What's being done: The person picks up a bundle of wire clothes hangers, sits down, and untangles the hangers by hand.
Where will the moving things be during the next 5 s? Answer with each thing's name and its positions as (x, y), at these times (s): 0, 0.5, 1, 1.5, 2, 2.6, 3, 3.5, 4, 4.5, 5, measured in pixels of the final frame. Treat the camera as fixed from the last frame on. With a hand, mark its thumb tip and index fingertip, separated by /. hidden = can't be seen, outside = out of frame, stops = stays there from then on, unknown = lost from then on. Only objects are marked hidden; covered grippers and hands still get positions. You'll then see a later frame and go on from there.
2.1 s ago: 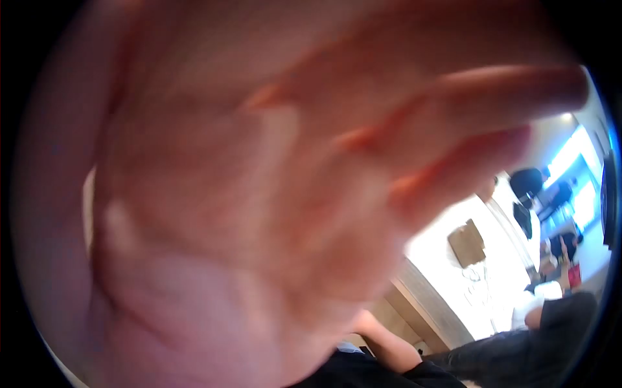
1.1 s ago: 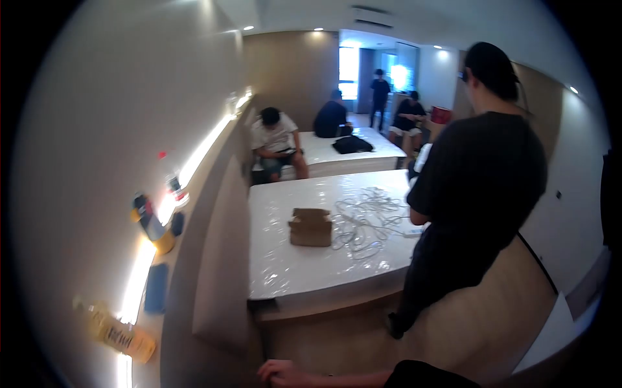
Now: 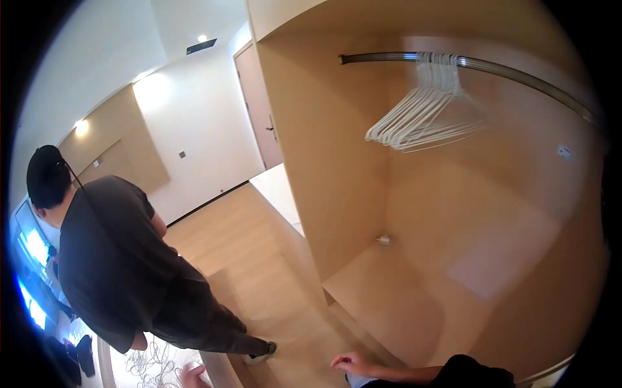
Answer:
bundle of white wire hangers: (426, 116) (426, 116) (426, 116) (426, 116) (426, 116) (426, 116) (426, 116) (426, 116) (394, 107) (348, 233) (364, 303)
left hand: (198, 376)/(199, 366) outside outside outside outside outside outside outside (266, 370)/(273, 372) (279, 338)/(283, 335) (375, 327)/(373, 331)
right hand: (335, 366)/(331, 366) (350, 229)/(346, 229) (411, 148)/(408, 129) (397, 116)/(396, 105) (375, 96)/(379, 82) (360, 83)/(368, 69) (382, 73)/(378, 70) (372, 76)/(370, 70) (368, 111)/(367, 95) (341, 274)/(331, 262) (363, 320)/(354, 315)

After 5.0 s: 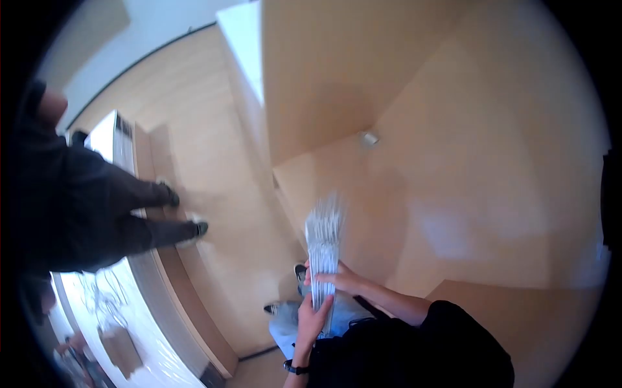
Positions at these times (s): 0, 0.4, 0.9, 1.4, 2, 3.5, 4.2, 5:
bundle of white wire hangers: (324, 252) (310, 242) (328, 226) (319, 204) (307, 198) (314, 197) stops
left hand: (328, 298)/(323, 295) (329, 267)/(324, 266) (338, 251)/(328, 248) (330, 227)/(329, 230) (318, 223)/(313, 223) (304, 222)/(302, 232) (308, 222)/(308, 227) (312, 222)/(311, 225)
right hand: (316, 281)/(306, 267) (311, 260)/(305, 250) (327, 244)/(320, 234) (321, 221)/(314, 213) (310, 218)/(308, 215) (318, 217)/(317, 214) (318, 216)/(317, 214) (327, 211)/(325, 203)

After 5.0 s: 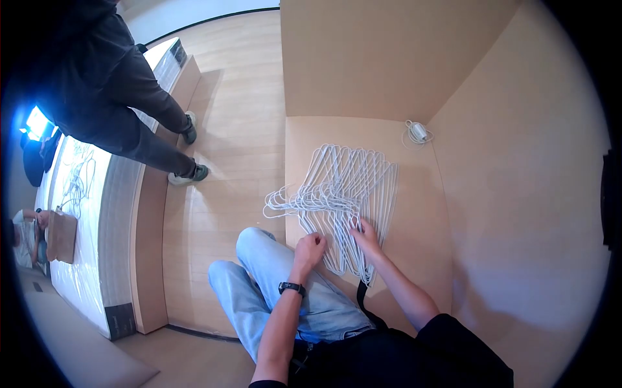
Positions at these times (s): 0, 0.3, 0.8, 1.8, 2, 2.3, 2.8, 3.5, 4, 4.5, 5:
left hand: (324, 237)/(322, 241) (326, 239)/(323, 242) (312, 228)/(309, 224) (331, 237)/(329, 235) (317, 228)/(310, 220) (311, 227)/(306, 219) (335, 238)/(333, 241) (307, 228)/(302, 223) (330, 237)/(328, 240) (315, 233)/(310, 227) (317, 235)/(315, 229)
right hand: (350, 230)/(350, 220) (345, 225)/(346, 216) (343, 228)/(347, 205) (351, 207)/(359, 194) (352, 219)/(352, 205) (352, 231)/(348, 220) (337, 203)/(346, 201) (345, 224)/(344, 215) (343, 215)/(357, 205) (353, 229)/(361, 216) (349, 226)/(359, 215)

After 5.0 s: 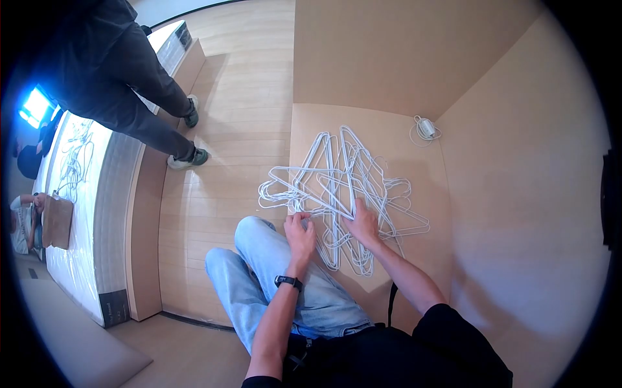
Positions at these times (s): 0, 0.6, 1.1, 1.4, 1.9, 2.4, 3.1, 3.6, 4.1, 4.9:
bundle of white wire hangers: (345, 194) (345, 194) (345, 195) (346, 195) (346, 197) (349, 197) (352, 196) stops
right hand: (343, 216)/(354, 205) (343, 217)/(355, 204) (338, 219)/(355, 205) (339, 219)/(355, 205) (347, 220)/(357, 206) (358, 219)/(365, 206) (368, 214)/(374, 196) (329, 210)/(335, 192) (352, 199)/(355, 187) (354, 206)/(352, 197)

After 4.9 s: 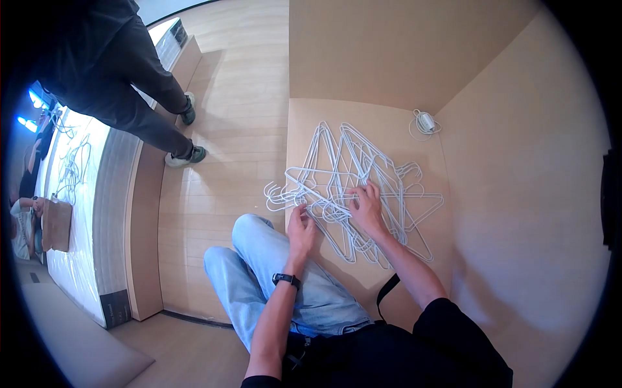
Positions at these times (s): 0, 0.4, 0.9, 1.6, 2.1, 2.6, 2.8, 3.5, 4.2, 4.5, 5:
bundle of white wire hangers: (356, 192) (355, 192) (355, 193) (345, 191) (350, 190) (347, 197) (348, 195) (352, 196) (345, 202) stops
single white wire hanger: hidden hidden hidden hidden hidden hidden hidden (337, 241) (304, 263) (305, 260) (296, 249)
left hand: (310, 217)/(304, 205) (310, 218)/(305, 205) (310, 219)/(305, 206) (315, 223)/(305, 209) (319, 225)/(319, 219) (325, 230)/(322, 231) (325, 231)/(320, 232) (290, 228)/(301, 225) (244, 269)/(257, 280) (262, 277)/(260, 279) (279, 293)/(258, 281)
right hand: (354, 201)/(352, 193) (355, 202)/(354, 195) (376, 205)/(377, 202) (329, 213)/(334, 199) (333, 215)/(338, 213) (329, 212)/(332, 209) (334, 209)/(336, 206) (319, 231)/(319, 228) (297, 273)/(290, 260) (320, 263)/(318, 246) (376, 199)/(376, 195)

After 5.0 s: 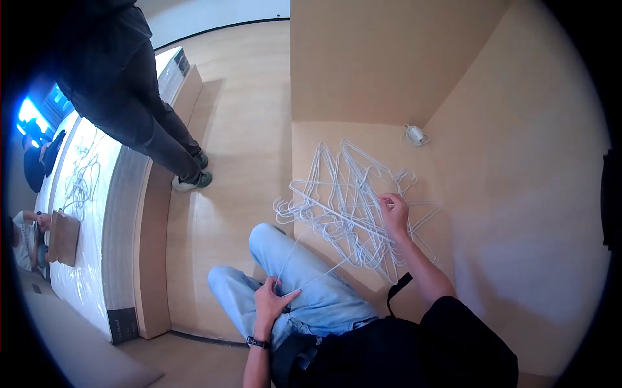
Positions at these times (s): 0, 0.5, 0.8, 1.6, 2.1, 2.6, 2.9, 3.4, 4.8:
single white wire hanger: (313, 250) (290, 242) (291, 242) (261, 218) (269, 232) (309, 249) (310, 255) (312, 260) (291, 241)
single white wire hanger: (374, 184) (368, 187) (368, 191) (337, 194) (361, 158) (314, 247) (313, 253) (315, 258) (295, 240)
left hand: (299, 292)/(278, 283) (277, 285)/(259, 288) (279, 284)/(261, 288) (259, 278)/(250, 284) (266, 279)/(251, 281) (281, 289)/(264, 282) (284, 292)/(268, 283) (287, 295)/(270, 274) (269, 290)/(261, 282)
right hand: (382, 199)/(382, 196) (376, 207)/(378, 203) (382, 206)/(383, 203) (370, 218)/(367, 215) (393, 195)/(388, 193) (356, 218)/(351, 214) (340, 224)/(335, 220) (331, 233)/(329, 230) (382, 210)/(386, 203)

